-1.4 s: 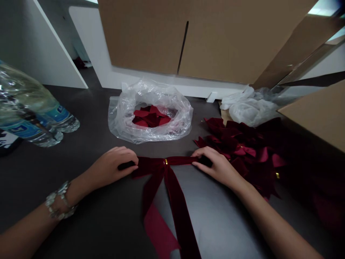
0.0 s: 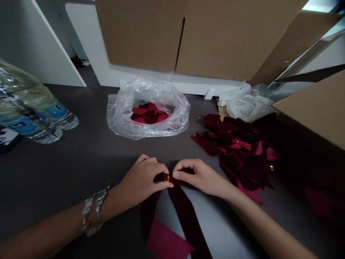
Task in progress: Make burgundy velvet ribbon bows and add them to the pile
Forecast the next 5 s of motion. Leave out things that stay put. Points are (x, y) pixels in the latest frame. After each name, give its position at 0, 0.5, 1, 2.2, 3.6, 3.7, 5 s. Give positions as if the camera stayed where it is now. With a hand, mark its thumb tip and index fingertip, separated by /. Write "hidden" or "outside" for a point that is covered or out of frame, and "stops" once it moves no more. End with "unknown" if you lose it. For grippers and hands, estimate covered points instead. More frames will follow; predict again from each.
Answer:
burgundy velvet bow with gold tie: (168, 181) (170, 183) (170, 184) (172, 193) (166, 176) (165, 173) (162, 168)
left hand: (172, 185)/(167, 177) (174, 188)/(166, 183) (174, 189)/(167, 183) (170, 196)/(170, 178) (168, 176)/(166, 177) (167, 173)/(166, 174) (163, 170)/(161, 162)
right hand: (172, 175)/(171, 179) (172, 177)/(172, 183) (172, 175)/(174, 184) (169, 183)/(171, 190) (183, 165)/(179, 159) (186, 159)/(182, 154) (181, 163)/(177, 159)

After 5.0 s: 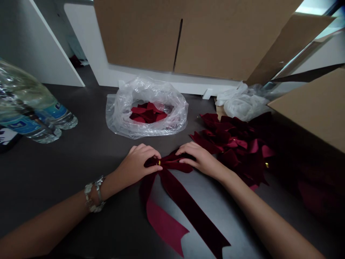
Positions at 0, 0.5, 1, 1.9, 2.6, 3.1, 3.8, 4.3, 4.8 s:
burgundy velvet bow with gold tie: (161, 166) (162, 165) (161, 164) (160, 159) stops
left hand: (162, 168)/(160, 161) (161, 163)/(159, 162) (146, 165)/(148, 164) (138, 160)/(140, 154) (145, 146)/(143, 144) (142, 150)/(144, 144) (137, 157)/(139, 155) (135, 151)/(136, 153) (134, 164)/(137, 160)
right hand: (179, 161)/(176, 157) (181, 164)/(187, 169) (181, 158)/(175, 154) (182, 154)/(178, 151) (182, 154)/(178, 152) (182, 155)/(178, 154) (185, 154)/(183, 155) (188, 151)/(187, 155) (187, 159)/(184, 157)

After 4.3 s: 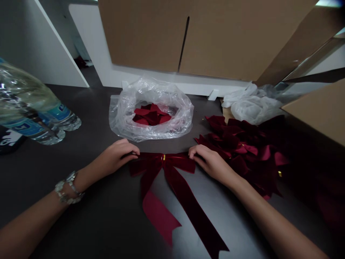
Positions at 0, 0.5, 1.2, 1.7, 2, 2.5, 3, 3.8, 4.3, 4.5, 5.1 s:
left hand: (138, 156)/(138, 157) (137, 169)/(139, 165) (136, 168)/(135, 168) (134, 170)/(133, 170) (134, 169)/(134, 169) (135, 172)/(134, 170) (134, 172)/(132, 170) (135, 166)/(132, 167) (138, 165)/(139, 163) (138, 164)/(136, 165) (137, 172)/(136, 173)
right hand: (193, 156)/(192, 161) (191, 165)/(189, 163) (193, 163)/(195, 167) (195, 165)/(198, 167) (187, 161)/(185, 157) (186, 160)/(186, 158) (189, 157)/(190, 158) (194, 162)/(195, 164) stops

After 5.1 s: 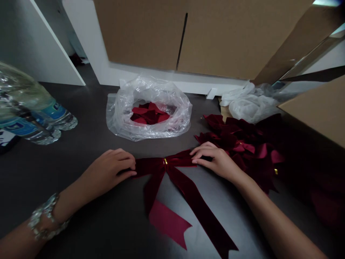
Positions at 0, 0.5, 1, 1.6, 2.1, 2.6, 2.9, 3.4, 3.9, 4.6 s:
burgundy velvet bow with gold tie: (165, 165) (165, 164) (165, 156) (166, 163) (163, 165) (164, 165) (165, 163) (165, 162) (165, 162) (165, 159)
left hand: (135, 172)/(134, 172) (135, 167)/(130, 165) (132, 157)/(131, 152) (135, 165)/(138, 164) (144, 164)/(148, 159) (141, 161)/(146, 158) (139, 160)/(141, 160) (135, 167)/(142, 165) (138, 164)/(136, 167) (135, 160)/(137, 158)
right hand: (194, 161)/(193, 163) (193, 160)/(197, 160) (197, 156)/(200, 152) (191, 161)/(188, 159) (181, 163)/(177, 159) (181, 161)/(178, 158) (185, 157)/(181, 156) (193, 155)/(187, 159) (189, 159)/(190, 161) (190, 156)/(189, 155)

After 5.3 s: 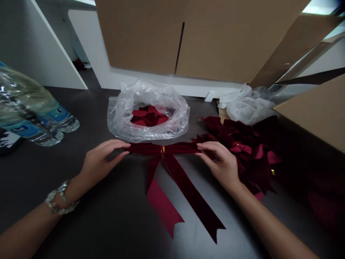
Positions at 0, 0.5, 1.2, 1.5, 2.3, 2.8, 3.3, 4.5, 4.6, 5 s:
burgundy velvet bow with gold tie: (163, 153) (164, 168) (164, 166) (164, 162) stops
left hand: (127, 152)/(129, 147) (143, 168)/(150, 159) (143, 163)/(148, 160) (141, 159)/(144, 157) (138, 162)/(135, 165) (137, 160)/(136, 158) (135, 160)/(139, 159) stops
right hand: (198, 153)/(197, 148) (183, 162)/(180, 164) (182, 164)/(179, 161) (184, 159)/(181, 157) (188, 162)/(188, 163) (190, 159)/(193, 159) (183, 158)/(176, 153) (194, 156)/(190, 160) (196, 157)/(190, 163) (190, 162)/(194, 165)

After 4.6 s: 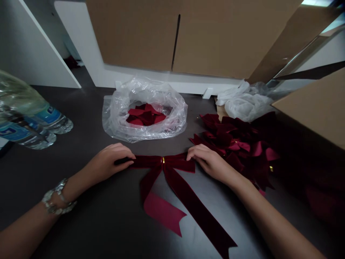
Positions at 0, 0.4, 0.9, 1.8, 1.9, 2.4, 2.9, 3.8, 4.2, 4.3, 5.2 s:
left hand: (132, 161)/(135, 161) (132, 161)/(135, 161) (133, 162)/(134, 161) (127, 161)/(130, 161) (129, 163)/(130, 164) (130, 161)/(132, 164) (128, 162)/(134, 166) (140, 168)/(139, 163) (146, 163)/(148, 162) (145, 163)/(147, 161) (133, 163)/(137, 161)
right hand: (194, 156)/(188, 162) (188, 162)/(192, 164) (189, 160)/(188, 158) (192, 157)/(191, 157) (191, 159)/(190, 158) (191, 158)/(191, 160) (192, 158)/(191, 160) (185, 161)/(179, 154) (176, 160)/(173, 159) (176, 159)/(174, 159) (191, 158)/(189, 156)

